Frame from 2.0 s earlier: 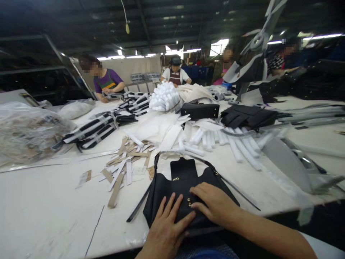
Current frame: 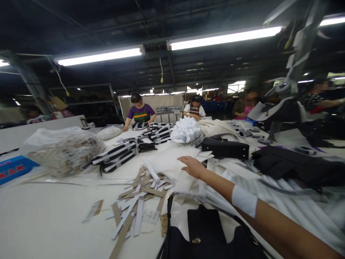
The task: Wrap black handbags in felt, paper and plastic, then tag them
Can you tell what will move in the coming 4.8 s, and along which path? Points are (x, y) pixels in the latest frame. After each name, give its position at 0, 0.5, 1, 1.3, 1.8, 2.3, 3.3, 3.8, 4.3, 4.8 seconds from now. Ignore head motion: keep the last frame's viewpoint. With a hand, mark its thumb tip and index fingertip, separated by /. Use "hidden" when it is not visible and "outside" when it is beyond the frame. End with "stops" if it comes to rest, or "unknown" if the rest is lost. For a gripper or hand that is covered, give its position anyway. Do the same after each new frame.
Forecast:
thin white felt sheet: (175, 160) (170, 161) (221, 215) (223, 214) (211, 204) outside outside outside outside outside
right hand: (185, 166)/(178, 160) (178, 156)/(175, 157) (256, 195)/(244, 200) (248, 237)/(232, 207) (260, 256)/(229, 227) outside outside outside outside outside

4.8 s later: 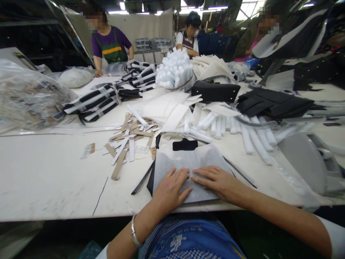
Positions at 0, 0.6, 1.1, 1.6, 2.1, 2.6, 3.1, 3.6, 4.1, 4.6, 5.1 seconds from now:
black handbag with gold clasp: (188, 171) (190, 171) (189, 169) (188, 162) (188, 154) (189, 163) (189, 168) (192, 171) (192, 172) (190, 172) (188, 172)
thin white felt sheet: (190, 173) (191, 171) (191, 170) (190, 163) (190, 161) (191, 169) (195, 174) (198, 180) (198, 177) (199, 174) (195, 175)
left hand: (190, 188)/(191, 176) (188, 197)/(190, 175) (179, 183)/(183, 175) (181, 162)/(180, 154) (178, 158)/(179, 159) (179, 159)/(180, 154) (192, 181)/(191, 163) (194, 191)/(195, 169) (195, 197)/(195, 170) (195, 199)/(195, 170) unknown
right hand: (205, 186)/(192, 179) (206, 190)/(193, 173) (207, 187)/(197, 173) (202, 162)/(198, 154) (205, 153)/(201, 154) (202, 158)/(192, 152) (202, 157)/(192, 152) (199, 164)/(193, 152) (202, 135)/(197, 132) (178, 117)/(172, 117) (191, 110)/(177, 106)

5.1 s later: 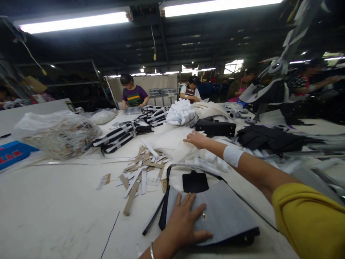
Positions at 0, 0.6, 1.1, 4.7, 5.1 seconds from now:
black handbag with gold clasp: (200, 206) (199, 206) (200, 209) (205, 207) (204, 213)
thin white felt sheet: (207, 210) (202, 211) (201, 205) stops
white rectangular foam pad: (184, 150) (197, 213) (196, 213) (198, 215) (202, 211)
right hand: (196, 144)/(184, 140) (222, 222)/(203, 208) (221, 230)/(204, 212) outside outside

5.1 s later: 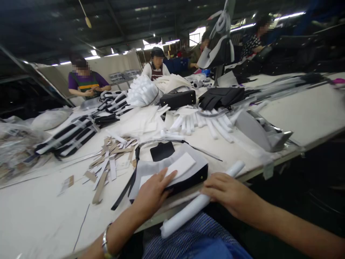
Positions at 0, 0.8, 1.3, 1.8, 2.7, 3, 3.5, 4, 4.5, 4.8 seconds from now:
thin white felt sheet: (164, 167) (165, 168) (163, 167) (165, 172) (157, 174) (157, 173) stops
white rectangular foam pad: (168, 173) (167, 175) (167, 174) (166, 177) (158, 179) stops
long white foam roll: (202, 201) (189, 203) (189, 203) (189, 203) (203, 174) (205, 175) hidden hidden hidden hidden
left hand: (168, 189)/(175, 172) (169, 191)/(176, 174) (177, 189)/(180, 176) (176, 185)/(186, 172) (183, 192)/(180, 173) (177, 188)/(180, 174) (170, 185)/(179, 173) stops
right hand: (211, 194)/(201, 191) (193, 189)/(181, 185) (200, 178)/(187, 175) (220, 181)/(214, 174) (200, 176)/(197, 170) (200, 174)/(196, 170) (240, 169)/(236, 163) (266, 158)/(258, 157) (260, 147)/(257, 148) (260, 141)/(258, 145)

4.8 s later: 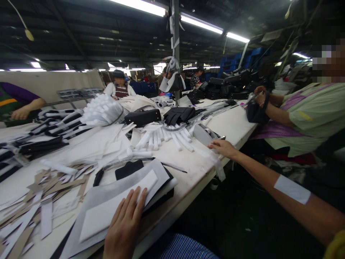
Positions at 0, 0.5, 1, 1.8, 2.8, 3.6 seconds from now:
thin white felt sheet: (116, 198) (117, 199) (116, 199) (115, 199) (113, 193) (125, 188)
white rectangular foam pad: (119, 205) (119, 206) (119, 206) (119, 205) (115, 197) (135, 195)
left hand: (134, 211)/(146, 192) (134, 211)/(146, 191) (134, 210)/(146, 191) (132, 210)/(143, 190) (128, 205)/(134, 180) (147, 202)/(152, 185)
right hand: (209, 146)/(209, 149) (210, 154)/(210, 156) (208, 147)/(208, 151) (180, 191)/(175, 178) (162, 186)/(154, 185) (153, 187)/(145, 177)

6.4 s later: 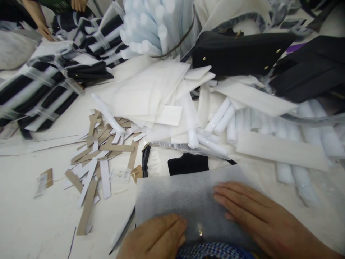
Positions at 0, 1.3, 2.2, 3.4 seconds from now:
black handbag with gold clasp: (194, 205) (194, 208) (194, 214) (198, 218)
thin white felt sheet: (194, 204) (204, 215) (209, 221) (195, 229)
left hand: (178, 234)/(187, 221) (191, 206)/(195, 196) (207, 251)/(203, 207) outside
right hand: (237, 212)/(216, 198) (209, 186)/(199, 177) (197, 190)/(185, 178) (218, 235)/(196, 224)

